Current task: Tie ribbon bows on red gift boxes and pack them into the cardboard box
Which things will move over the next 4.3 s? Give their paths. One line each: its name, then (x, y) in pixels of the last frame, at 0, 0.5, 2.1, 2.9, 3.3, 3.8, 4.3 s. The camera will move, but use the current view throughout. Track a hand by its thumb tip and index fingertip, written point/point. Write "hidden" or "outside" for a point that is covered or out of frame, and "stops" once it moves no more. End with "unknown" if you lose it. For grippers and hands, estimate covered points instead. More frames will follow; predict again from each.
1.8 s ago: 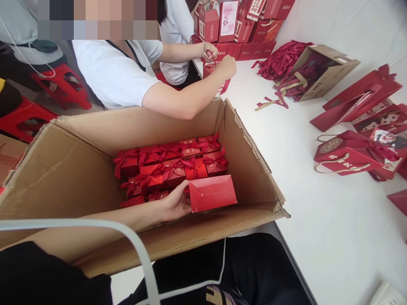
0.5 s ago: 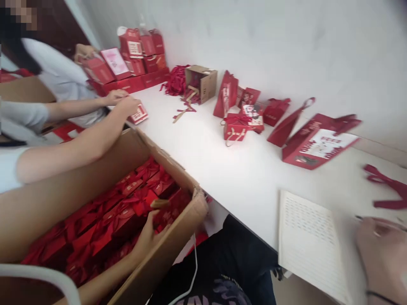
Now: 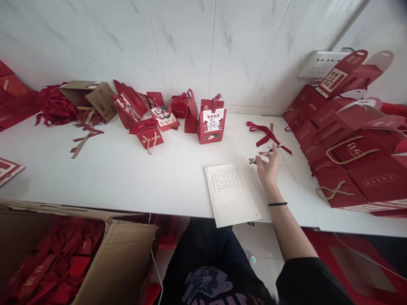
black and clear pen: (266, 154) (263, 187) (254, 187) (244, 163) stops
red gift box with white illustrated front: (212, 122) (212, 122) (212, 122) (212, 122) (209, 123) (182, 175) (180, 187)
right hand: (258, 155)/(269, 145) (261, 170)/(247, 171) (233, 182)/(239, 192) (253, 161)/(253, 155) (256, 160)/(251, 159) (239, 159)/(234, 157) (183, 170)/(178, 170)

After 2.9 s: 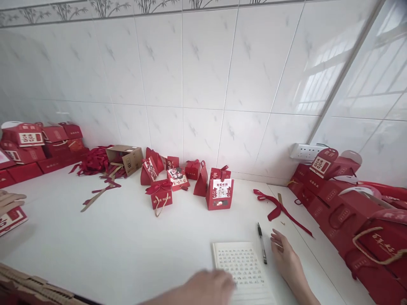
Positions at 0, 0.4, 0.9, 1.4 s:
red gift box with white illustrated front: (220, 190) (221, 190) (193, 252) (189, 271)
left hand: outside/(237, 289) (218, 182)/(217, 177) (184, 228)/(184, 230) (188, 248)/(188, 243)
right hand: (273, 242)/(271, 232) (276, 241)/(270, 239) (256, 240)/(249, 234) (196, 246)/(191, 245)

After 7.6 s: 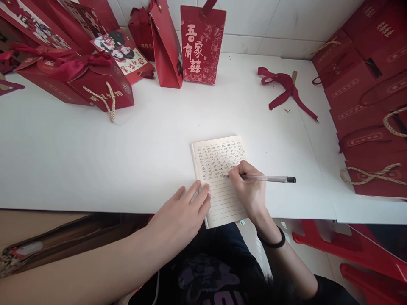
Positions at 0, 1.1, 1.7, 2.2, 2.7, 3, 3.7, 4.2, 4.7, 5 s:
black and clear pen: (262, 178) hidden (303, 201) (308, 245) stops
red gift box with cartoon bride and groom: (122, 56) (122, 56) (122, 56) (122, 56) (122, 65) (133, 62) (191, 179) (197, 186) (166, 165) (174, 156)
right hand: (235, 169)/(246, 181) (241, 163)/(235, 162) (274, 141)/(274, 123) (156, 108)/(149, 104) (132, 93)/(135, 85) (101, 11)/(98, 7) (195, 132)/(196, 151) (176, 146)/(174, 154) (169, 177)/(187, 176) (160, 188)/(162, 153)

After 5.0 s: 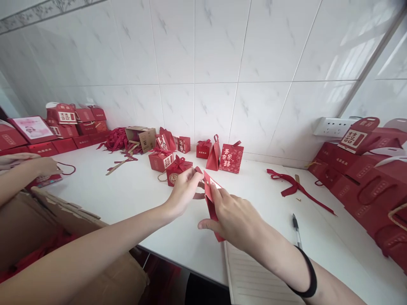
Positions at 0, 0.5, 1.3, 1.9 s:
red gift box with cartoon bride and groom: (214, 203) (214, 213) (222, 222) (221, 220)
left hand: (205, 174)/(202, 180) (207, 177)/(211, 176) (208, 189)/(221, 171) (208, 187)/(220, 170)
right hand: (202, 223)/(210, 196) (223, 190)/(217, 182) (221, 186)/(220, 191) (223, 188)/(222, 191)

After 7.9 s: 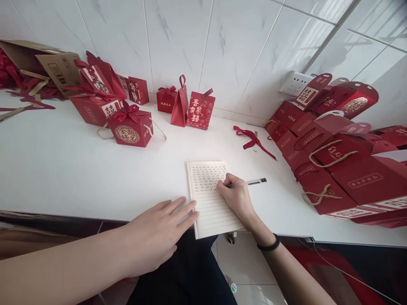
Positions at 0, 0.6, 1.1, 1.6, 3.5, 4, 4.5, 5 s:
black and clear pen: (246, 183) (248, 182) (258, 187) (249, 200) (228, 174) (228, 174) (228, 174) hidden
left hand: (170, 242)/(197, 218) (170, 245)/(198, 219) (168, 246)/(197, 218) (182, 241)/(196, 217) (184, 253)/(199, 219) (175, 247)/(194, 222) unknown
right hand: (220, 183)/(231, 190) (223, 185)/(233, 190) (232, 180)/(243, 190) (233, 175)/(236, 174) unknown

